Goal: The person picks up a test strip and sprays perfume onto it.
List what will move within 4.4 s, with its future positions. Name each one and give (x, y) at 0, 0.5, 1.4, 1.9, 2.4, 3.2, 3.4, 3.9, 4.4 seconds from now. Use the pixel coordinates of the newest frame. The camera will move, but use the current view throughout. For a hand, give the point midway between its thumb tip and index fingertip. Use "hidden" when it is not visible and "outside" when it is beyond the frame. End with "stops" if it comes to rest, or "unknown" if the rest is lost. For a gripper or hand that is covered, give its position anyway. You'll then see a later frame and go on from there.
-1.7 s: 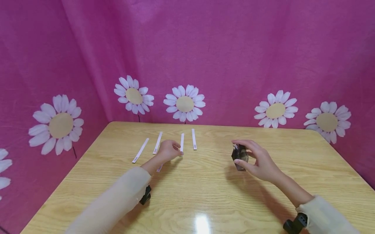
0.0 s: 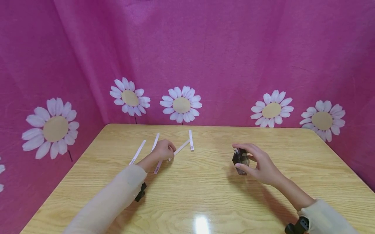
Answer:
dark glass perfume bottle: (241, 161) (236, 158) (225, 155) (219, 151) (216, 152) (216, 155) (219, 154) (226, 157) (230, 157)
white paper test strip: (180, 149) (179, 148) (184, 151) (185, 154) (186, 155) (185, 154) (183, 153) (181, 149) (180, 149)
left hand: (176, 152) (177, 152) (181, 158) (183, 161) (183, 161) (182, 160) (182, 159) (180, 156) (181, 155)
right hand: (235, 154) (231, 152) (219, 150) (213, 146) (209, 146) (210, 149) (212, 148) (220, 151) (224, 152)

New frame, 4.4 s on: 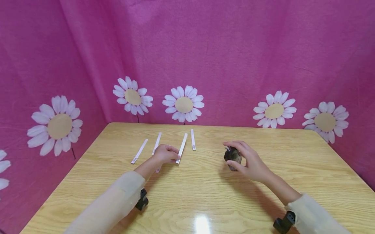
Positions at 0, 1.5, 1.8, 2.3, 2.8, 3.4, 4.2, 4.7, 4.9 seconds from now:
dark glass perfume bottle: (233, 157) (241, 158) (243, 158) (245, 158) (248, 159) (248, 159) (244, 157) (239, 156) (237, 156)
white paper test strip: (193, 140) (193, 139) (200, 139) (214, 152) (214, 151) (212, 151) (209, 151) (204, 153) (203, 154)
left hand: (183, 154) (197, 145) (196, 145) (200, 148) (204, 150) (204, 151) (203, 155) (200, 159) (200, 160)
right hand: (226, 151) (235, 152) (236, 152) (239, 152) (242, 152) (242, 152) (238, 151) (233, 150) (230, 149)

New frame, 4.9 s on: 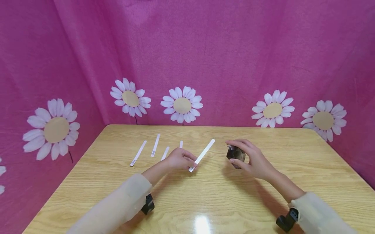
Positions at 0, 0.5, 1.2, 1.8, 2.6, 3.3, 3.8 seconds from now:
dark glass perfume bottle: (236, 156) (229, 153) (225, 153) (224, 155) (232, 153) (236, 151) (242, 150)
white paper test strip: (202, 155) (198, 155) (200, 156) (197, 155) (194, 152) (193, 151) (193, 146)
left hand: (199, 161) (196, 162) (198, 162) (196, 162) (195, 158) (194, 155) (195, 151)
right hand: (229, 150) (222, 148) (217, 147) (216, 150) (227, 147) (234, 143) (240, 143)

